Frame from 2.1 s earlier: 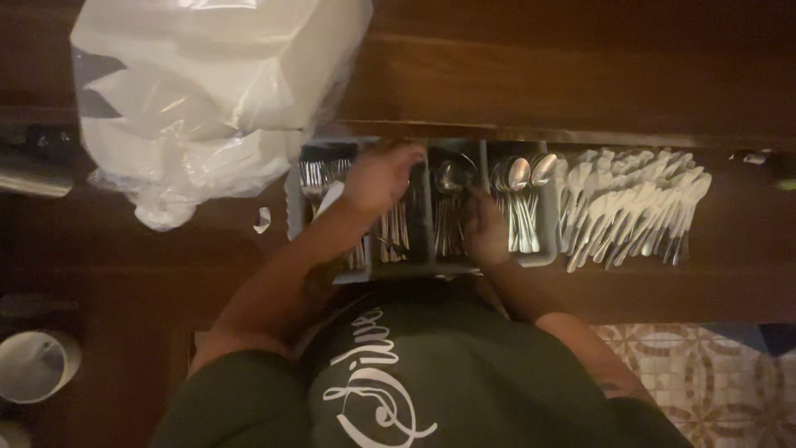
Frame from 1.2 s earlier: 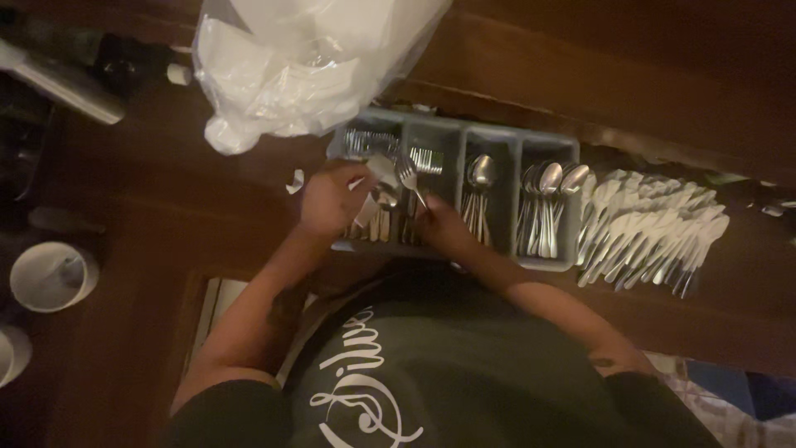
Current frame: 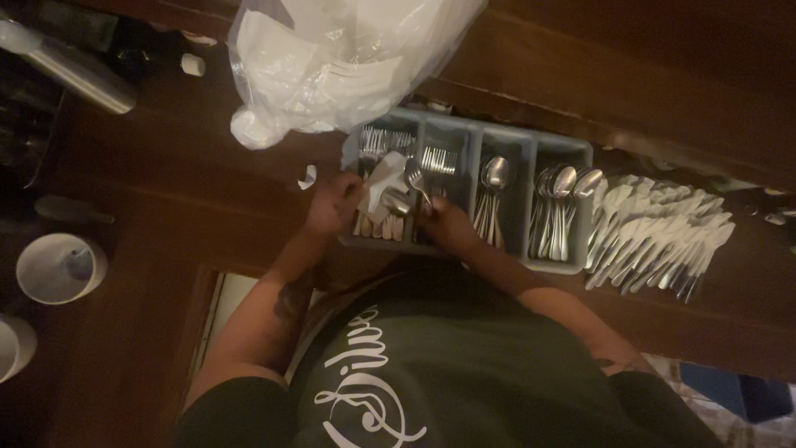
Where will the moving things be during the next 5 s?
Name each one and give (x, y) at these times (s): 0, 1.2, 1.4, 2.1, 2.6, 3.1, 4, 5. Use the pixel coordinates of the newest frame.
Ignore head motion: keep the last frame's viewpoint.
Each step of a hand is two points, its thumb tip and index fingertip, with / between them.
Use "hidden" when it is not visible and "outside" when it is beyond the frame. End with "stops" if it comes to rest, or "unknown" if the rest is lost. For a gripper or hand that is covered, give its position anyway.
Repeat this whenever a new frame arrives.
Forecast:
metal fork and spoon pair: (429, 202) (503, 180) (504, 184) (508, 190) (511, 192) (508, 193) (503, 194) (498, 194)
white paper napkin: (382, 182) (461, 210) (462, 213) (470, 217) (470, 219) (469, 217) (473, 217) (386, 168)
left hand: (364, 189)/(358, 186) (435, 209)/(429, 172) (435, 203)/(430, 170) (449, 225)/(440, 181) (440, 212)/(435, 180) (444, 220)/(437, 182) (450, 227)/(441, 184) (367, 183)/(361, 159)
right hand: (419, 220)/(428, 217) (470, 211)/(468, 194) (471, 212)/(466, 195) (467, 223)/(484, 207) (478, 215)/(475, 201) (478, 214)/(473, 202) (468, 220)/(470, 213) (476, 213)/(467, 211)

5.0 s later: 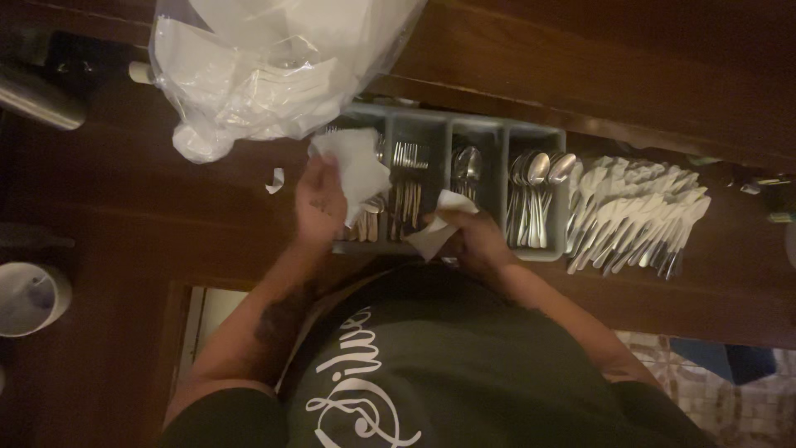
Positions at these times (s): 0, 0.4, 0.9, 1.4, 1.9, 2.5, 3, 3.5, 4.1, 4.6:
metal fork and spoon pair: (465, 188) (465, 183) (468, 184) (467, 185) (479, 188) (470, 182) (467, 186) (475, 186) (426, 227) (436, 219)
white paper napkin: (354, 168) (417, 204) (427, 220) (428, 210) (394, 177) (422, 203) (423, 205) (374, 195) (368, 184) (394, 190)
left hand: (334, 185)/(326, 160) (397, 215)/(403, 191) (415, 221)/(421, 192) (424, 210)/(435, 185) (377, 173)/(384, 156) (410, 192)/(417, 167) (413, 201)/(423, 169) (350, 206)/(358, 191) (358, 224)/(366, 192) (383, 165)/(396, 170)
right hand: (444, 208)/(436, 207) (442, 220)/(437, 211) (436, 209)/(428, 201) (437, 210)/(437, 205) (459, 220)/(458, 204) (441, 217)/(436, 204) (438, 217)/(444, 198) (464, 204)/(465, 188) (432, 234)/(412, 221) (443, 232)/(425, 219)

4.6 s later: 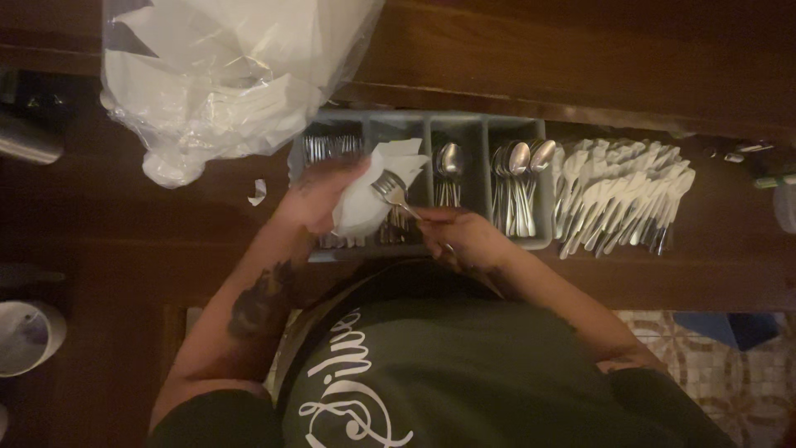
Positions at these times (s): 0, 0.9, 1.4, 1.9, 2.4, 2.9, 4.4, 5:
metal fork and spoon pair: (417, 217) (435, 223) (430, 223) (424, 220) (436, 217) (440, 224) (410, 204) (410, 195)
white paper napkin: (373, 190) (417, 220) (414, 210) (399, 214) (415, 208) (439, 211) (386, 177) (396, 180)
left hand: (360, 166)/(375, 171) (443, 193)/(434, 101) (436, 189)/(430, 103) (420, 185)/(417, 110) (408, 167)/(426, 146) (443, 196)/(436, 198) (377, 155)/(383, 169) (390, 156)/(397, 172)
right hand: (424, 228)/(406, 217) (483, 175)/(485, 159) (441, 211)/(441, 170) (442, 240)/(420, 198) (448, 182)/(458, 175) (451, 178)/(455, 178) (403, 204)/(403, 201) (416, 202)/(402, 170)

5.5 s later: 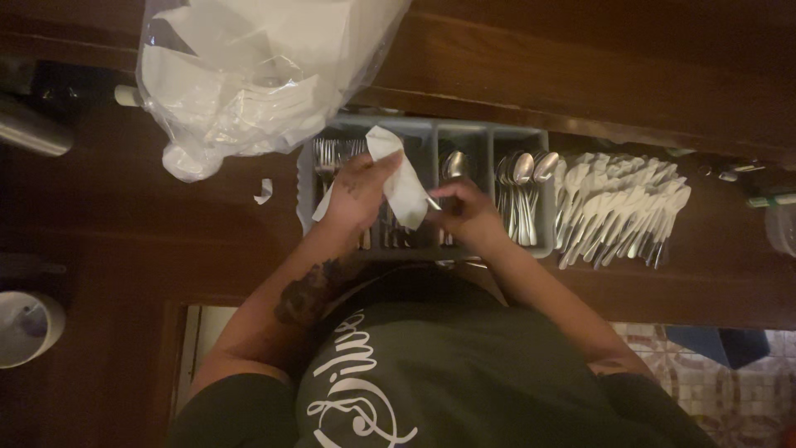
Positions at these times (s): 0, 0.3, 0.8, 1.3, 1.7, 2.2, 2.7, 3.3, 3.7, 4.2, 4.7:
metal fork and spoon pair: (429, 199) (427, 192) (430, 197) (432, 204) (432, 202) (434, 199) (421, 194) (411, 204) (437, 211) (467, 215) (501, 230)
white paper napkin: (398, 178) (398, 174) (402, 174) (403, 174) (400, 174) (402, 163) (387, 155) (380, 168) (403, 159) (442, 170) (480, 183)
left hand: (398, 152)/(406, 160) (391, 155)/(400, 158) (394, 169)/(401, 150) (407, 178)/(416, 168) (412, 186)/(413, 172) (416, 182)/(418, 178) (408, 181)/(410, 181) (395, 199)/(392, 201) (425, 204)/(417, 221) (438, 202)/(445, 211) (476, 215)/(484, 230)
right hand: (429, 217)/(428, 192) (435, 204)/(430, 220) (441, 201)/(433, 216) (435, 217)/(439, 220) (441, 218)/(439, 234) (449, 221)/(437, 236) (437, 225)/(433, 228) (424, 235)/(428, 238) (439, 233)/(432, 252) (454, 248)/(454, 256) (487, 250)/(484, 274)

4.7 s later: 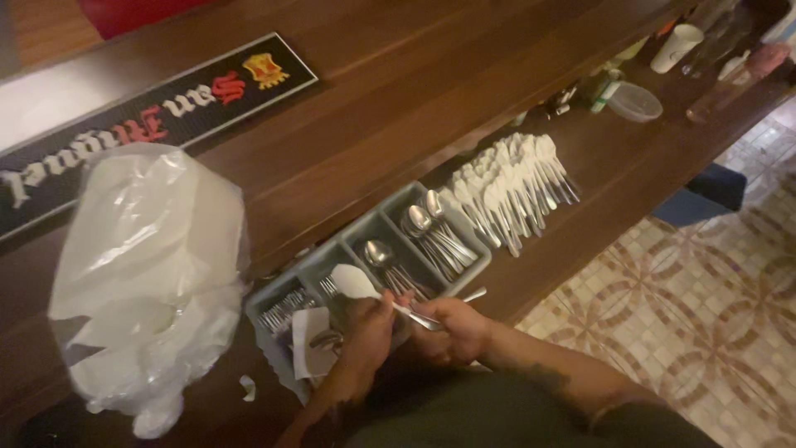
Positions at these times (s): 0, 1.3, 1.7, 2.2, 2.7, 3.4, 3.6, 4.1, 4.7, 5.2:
metal fork and spoon pair: (396, 306) (422, 284) (459, 269) (564, 169) (553, 160) (546, 165) (546, 165) (546, 165) (546, 165) hidden
white paper napkin: (356, 284) (394, 281) (430, 253) (550, 147) (541, 139) (532, 144) (532, 144) (532, 144) (532, 144) hidden
metal fork and spoon pair: hidden hidden hidden hidden hidden hidden hidden (389, 272) (358, 292) (333, 333)
white paper napkin: (310, 342) (310, 342) (310, 342) (310, 342) (310, 342) (310, 342) (310, 342) (310, 342) (310, 342) (294, 354)
left hand: (389, 293)/(406, 296) (433, 264)/(443, 254) (467, 276)/(450, 255) (353, 372)/(338, 358) (352, 399)/(341, 385) (322, 370)/(309, 355) (316, 354)/(307, 334) (333, 283)/(331, 284) (314, 283)/(309, 272) (279, 330)/(273, 320)
right hand: (415, 314)/(428, 334) (448, 293)/(438, 289) (471, 288)/(471, 278) (556, 188)/(564, 180) (543, 183)/(549, 176) (399, 290)/(394, 278) (387, 283)/(388, 274) (396, 273)/(390, 260) (370, 291)/(359, 284) (340, 337)/(336, 340)

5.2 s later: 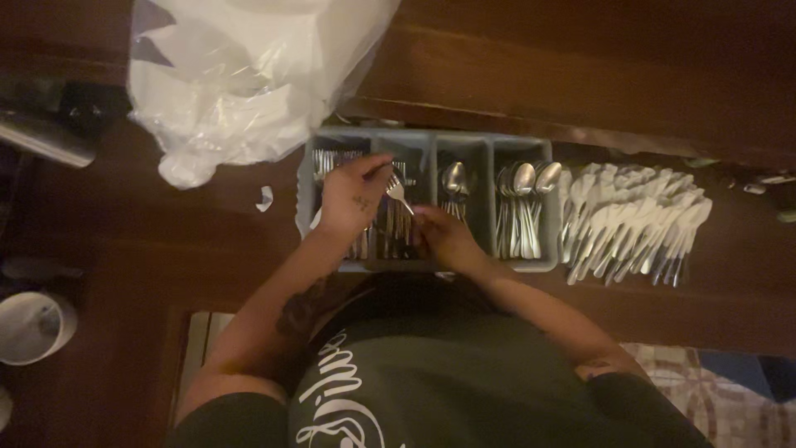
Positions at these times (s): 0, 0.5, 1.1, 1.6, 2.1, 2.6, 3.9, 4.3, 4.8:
metal fork and spoon pair: (412, 212) (380, 208) (398, 207) (396, 213) (391, 211) (391, 214) (390, 207) (425, 199) (426, 198)
white paper napkin: (346, 201) (340, 201) (350, 195) (349, 195) (348, 197) (347, 197) (350, 193) (391, 208) (399, 218)
left hand: (388, 169)/(386, 157) (319, 206)/(315, 202) (330, 210)/(331, 204) (326, 206)/(322, 202) (330, 209)/(323, 201) (328, 209)/(326, 202) (340, 219)/(329, 198) (367, 222)/(338, 197) (369, 226)/(348, 191)
right hand: (417, 218)/(407, 219) (371, 234)/(374, 214) (386, 229)/(396, 220) (385, 232)/(395, 221) (382, 232)/(392, 224) (380, 232)/(391, 223) (372, 226)/(380, 218) (399, 215)/(412, 214) (390, 222)/(392, 209)

